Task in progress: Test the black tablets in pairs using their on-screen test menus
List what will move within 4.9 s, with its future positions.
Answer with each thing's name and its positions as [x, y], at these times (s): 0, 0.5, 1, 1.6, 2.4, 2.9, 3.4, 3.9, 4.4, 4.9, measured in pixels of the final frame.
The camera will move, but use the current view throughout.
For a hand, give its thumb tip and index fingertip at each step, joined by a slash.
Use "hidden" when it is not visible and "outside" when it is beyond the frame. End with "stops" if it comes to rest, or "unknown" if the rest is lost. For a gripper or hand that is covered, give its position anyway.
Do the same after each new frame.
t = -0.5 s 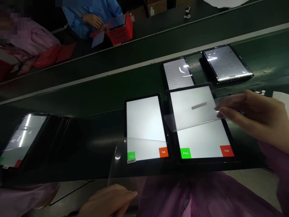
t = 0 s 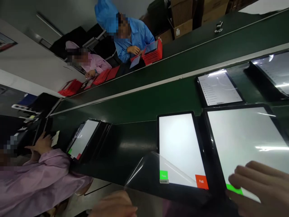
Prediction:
clear plastic screen film: hidden [178, 151] [175, 101] [176, 108] hidden hidden hidden hidden hidden hidden

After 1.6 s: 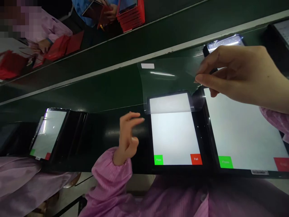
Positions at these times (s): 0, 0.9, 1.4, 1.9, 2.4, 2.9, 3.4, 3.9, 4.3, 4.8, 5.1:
black tablet: [175, 130] [175, 130] [175, 130] [175, 130] [172, 133] [174, 136] [173, 137] [173, 139] [178, 137] stops
black tablet: [248, 130] [248, 130] [248, 130] [248, 130] [246, 128] [234, 126] [237, 132] [233, 136] [241, 137] stops
left hand: [137, 136]/[145, 119] [148, 192]/[152, 164] [151, 163]/[154, 144] [128, 144]/[134, 123] [144, 89]/[155, 98] [135, 92]/[151, 97] [139, 89]/[156, 98] [143, 89]/[156, 98] [147, 146]/[140, 133] [146, 156]/[137, 139] [147, 132]/[148, 124]

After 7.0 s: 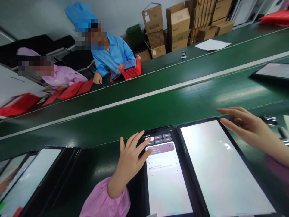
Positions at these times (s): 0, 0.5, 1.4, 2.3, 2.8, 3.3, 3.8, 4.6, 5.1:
black tablet: [166, 173] [166, 173] [166, 173] [168, 172] [166, 172] [148, 108] [189, 104] stops
black tablet: [221, 169] [221, 169] [221, 169] hidden hidden hidden [231, 92] stops
clear plastic screen film: hidden hidden hidden hidden hidden hidden hidden [217, 144] [209, 124]
left hand: [149, 148]/[151, 139] [146, 148]/[147, 138] [172, 154]/[173, 145] [137, 173]/[141, 164] [134, 159]/[137, 159] [138, 101]/[143, 107] [168, 128]/[167, 129] [198, 137]/[192, 139] [188, 120]/[183, 122]
right hand: [222, 121]/[216, 114] [220, 128]/[212, 113] [237, 140]/[229, 123] unknown

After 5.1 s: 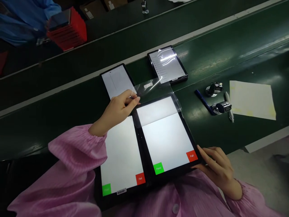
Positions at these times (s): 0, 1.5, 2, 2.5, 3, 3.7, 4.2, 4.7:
clear plastic screen film: [157, 101] [171, 165] [174, 195] [158, 140] [156, 144] hidden hidden hidden
clear plastic screen film: hidden hidden hidden [115, 165] [106, 148] [93, 125] [93, 110] [91, 120]
left hand: [139, 100]/[137, 103] [129, 169]/[121, 161] [130, 115]/[129, 116] [116, 164]/[122, 164] unknown
right hand: [193, 159]/[199, 147] [200, 189]/[187, 182] [205, 185]/[193, 181] [169, 133]/[163, 120] [131, 139]/[131, 133] [106, 119]/[112, 119] [110, 110]/[117, 107] [111, 129]/[117, 124]

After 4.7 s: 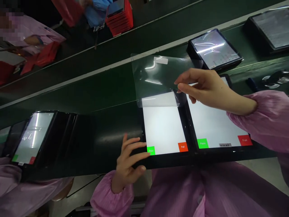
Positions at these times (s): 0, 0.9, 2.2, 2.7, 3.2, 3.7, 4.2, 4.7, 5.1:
black tablet: [164, 124] [164, 124] [161, 128] [163, 121] [160, 119] [162, 128] stops
black tablet: [218, 118] [218, 118] [215, 117] [209, 107] [209, 115] [210, 122] [213, 121] stops
left hand: [143, 165]/[150, 155] [149, 170]/[149, 154] [129, 93]/[141, 97] [135, 92]/[150, 99] [133, 93]/[148, 98] [132, 93]/[146, 98] [139, 123]/[137, 117] [142, 146]/[134, 132] [143, 113]/[143, 105]
right hand: [176, 90]/[175, 90] [227, 155]/[214, 144] [223, 61]/[208, 81] [231, 63]/[207, 86] unknown

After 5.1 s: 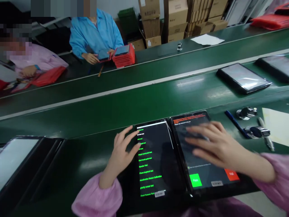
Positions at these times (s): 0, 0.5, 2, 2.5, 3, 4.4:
black tablet: [157, 159] [157, 159] [157, 159] [157, 159] [157, 159] [142, 121]
left hand: [139, 142]/[139, 133] [137, 145]/[140, 137] [155, 138]/[156, 126] [156, 147]/[155, 133] [158, 142]/[158, 134] [121, 121]/[131, 122]
right hand: [192, 149]/[184, 139] [187, 131]/[183, 127] [206, 114]/[200, 109] [206, 123]/[199, 110] [208, 120]/[203, 107] unknown

